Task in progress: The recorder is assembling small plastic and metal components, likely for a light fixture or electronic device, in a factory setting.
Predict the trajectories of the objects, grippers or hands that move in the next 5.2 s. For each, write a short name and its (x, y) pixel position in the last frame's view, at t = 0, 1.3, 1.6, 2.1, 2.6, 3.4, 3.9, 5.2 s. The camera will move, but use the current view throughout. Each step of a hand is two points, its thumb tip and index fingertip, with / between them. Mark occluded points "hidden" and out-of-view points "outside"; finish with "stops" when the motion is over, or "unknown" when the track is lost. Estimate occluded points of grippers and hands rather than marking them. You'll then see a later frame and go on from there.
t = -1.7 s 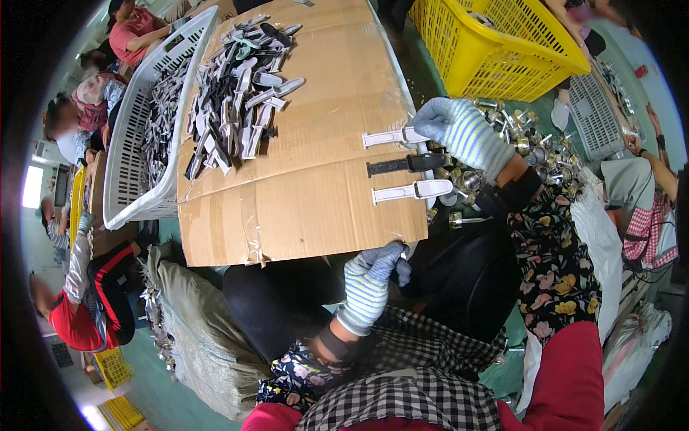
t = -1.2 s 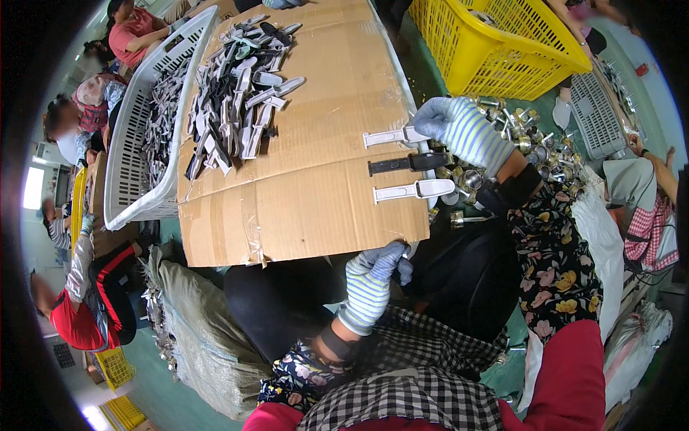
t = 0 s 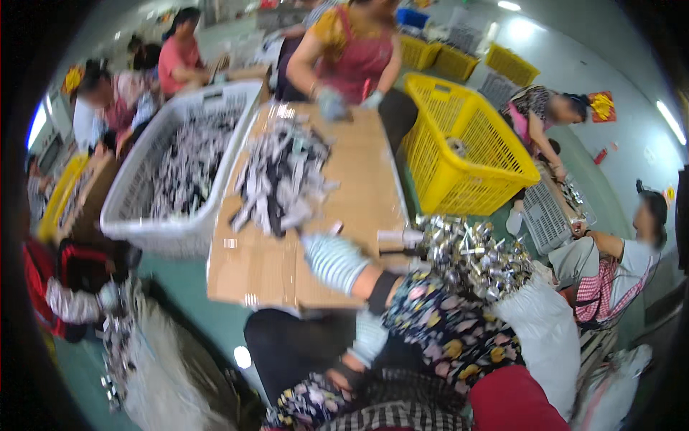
white plastic clip: hidden (467, 210) (423, 219) (406, 218) stops
left hand: (389, 310)/(395, 300) (397, 303)/(401, 312) (399, 310)/(403, 311) (400, 312)/(404, 314) (399, 311)/(403, 317) (400, 309)/(404, 312) (402, 307)/(405, 311) (393, 314)/(397, 298)
right hand: (309, 257)/(312, 245) (482, 210)/(482, 202) (433, 220)/(433, 218) (414, 219)/(415, 217) (413, 220)/(414, 218) (425, 229)/(430, 234) (417, 233)/(427, 238) (302, 230)/(291, 218)

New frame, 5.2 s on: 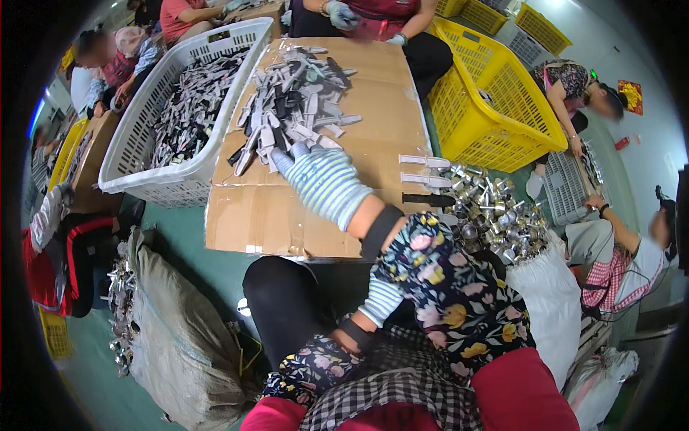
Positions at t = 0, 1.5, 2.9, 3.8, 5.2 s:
black plastic clip: (316, 165) (316, 165) (327, 178) (438, 125) (418, 129)
left hand: (403, 267)/(408, 249) (411, 267)/(415, 272) (414, 265)/(418, 268) (414, 263)/(417, 266) (412, 274)/(413, 273)
right hand: (303, 168)/(290, 156) (435, 140)/(433, 141) (333, 193)/(345, 177) (452, 148)/(449, 132) (431, 130)/(431, 129)

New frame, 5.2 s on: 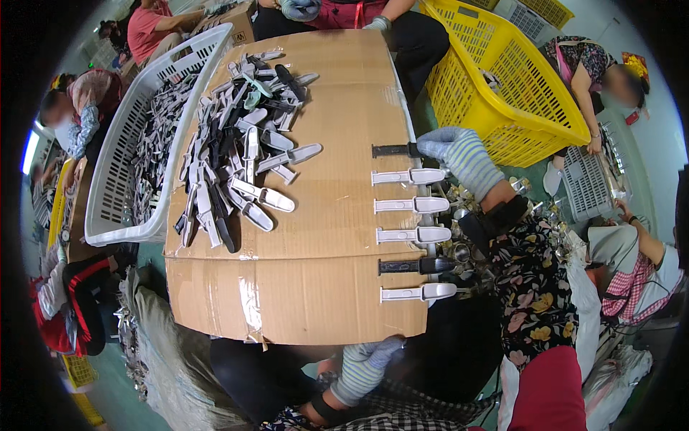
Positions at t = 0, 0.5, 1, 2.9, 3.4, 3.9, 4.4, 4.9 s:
metal cylinder with shaft: hidden hidden hidden hidden (487, 312) (292, 355) (328, 374) (412, 295)
left hand: (397, 343)/(400, 339) (396, 344)/(401, 336) (395, 338)/(401, 337) (376, 332)/(380, 337) (383, 331)/(389, 335) (395, 336)/(399, 323) (380, 331)/(393, 308) (401, 331)/(409, 337)
right hand: (421, 148)/(421, 145) (417, 150)/(419, 147) (419, 148)/(421, 142) (444, 319)/(460, 314) (472, 330)/(476, 311) (304, 367)/(287, 325) (345, 387)/(327, 354) (408, 316)/(430, 274)

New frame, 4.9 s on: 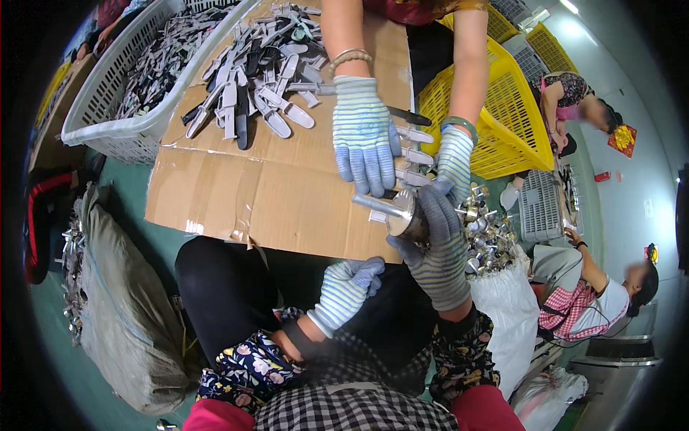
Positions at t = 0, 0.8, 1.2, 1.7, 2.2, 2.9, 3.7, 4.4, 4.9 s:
metal cylinder with shaft: (404, 213) (391, 202) (388, 201) (391, 204) (393, 200) (395, 194) (393, 164) (399, 151) (399, 143)
left hand: (376, 263)/(381, 273) (381, 264)/(387, 279) (388, 263)/(391, 277) (397, 240)/(400, 256) (451, 209)/(446, 215) (399, 221)/(389, 171) (372, 180)/(363, 126) (397, 126)/(384, 136) (400, 112)/(390, 126)
right hand: (395, 236)/(425, 194) (387, 224)/(406, 180) (389, 223)/(401, 179) (401, 240)/(402, 183) (391, 227)/(394, 185) (402, 189)/(411, 152) (387, 189)/(392, 145) (394, 171)/(403, 122) (391, 156)/(408, 103)

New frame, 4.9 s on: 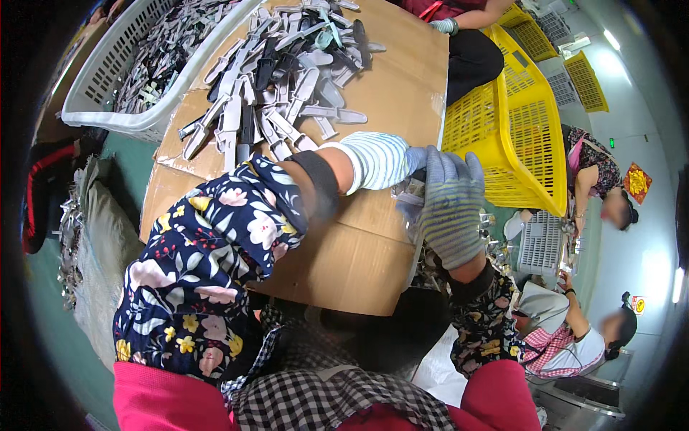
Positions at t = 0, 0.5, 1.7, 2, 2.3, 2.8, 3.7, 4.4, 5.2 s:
metal cylinder with shaft: (412, 192) (407, 172) (407, 142) (410, 122) (426, 125) (430, 99) (417, 102) (407, 158) (426, 91)
left hand: (421, 159)/(406, 165) (368, 94)/(378, 72) (410, 120)/(399, 120) (410, 118)/(405, 111) (421, 98)/(405, 101) (420, 87)/(414, 83) (421, 100)/(408, 94) (409, 134)/(389, 141) (423, 74)/(407, 80)
right hand: (401, 203)/(433, 151) (406, 188)/(422, 149) (404, 158)/(426, 119) (411, 144)/(422, 118) (449, 90)/(456, 88) (426, 116)/(434, 99) (420, 129)/(425, 96) (403, 185)/(423, 142) (424, 116)/(439, 94)

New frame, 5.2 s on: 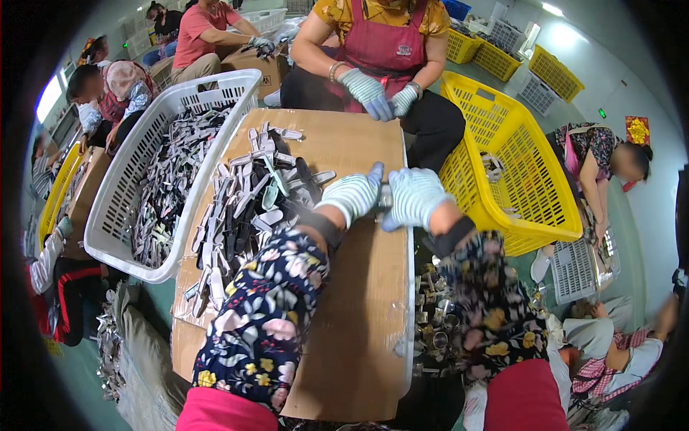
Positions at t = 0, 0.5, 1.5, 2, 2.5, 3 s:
black plastic clip: hidden hidden hidden hidden (391, 329) (303, 322)
metal cylinder with shaft: (384, 196) (374, 203) (387, 296) (384, 295) (351, 368) (281, 355)
left hand: (376, 180)/(367, 187) (376, 187)/(364, 194) (381, 303)/(377, 290) (368, 305)/(362, 281) (328, 387)/(334, 381) (276, 378)/(277, 367)
right hand: (385, 228)/(396, 195) (383, 225)/(385, 191) (387, 329)/(396, 280) (398, 310)/(384, 258) (487, 350)/(383, 360) outside/(371, 426)

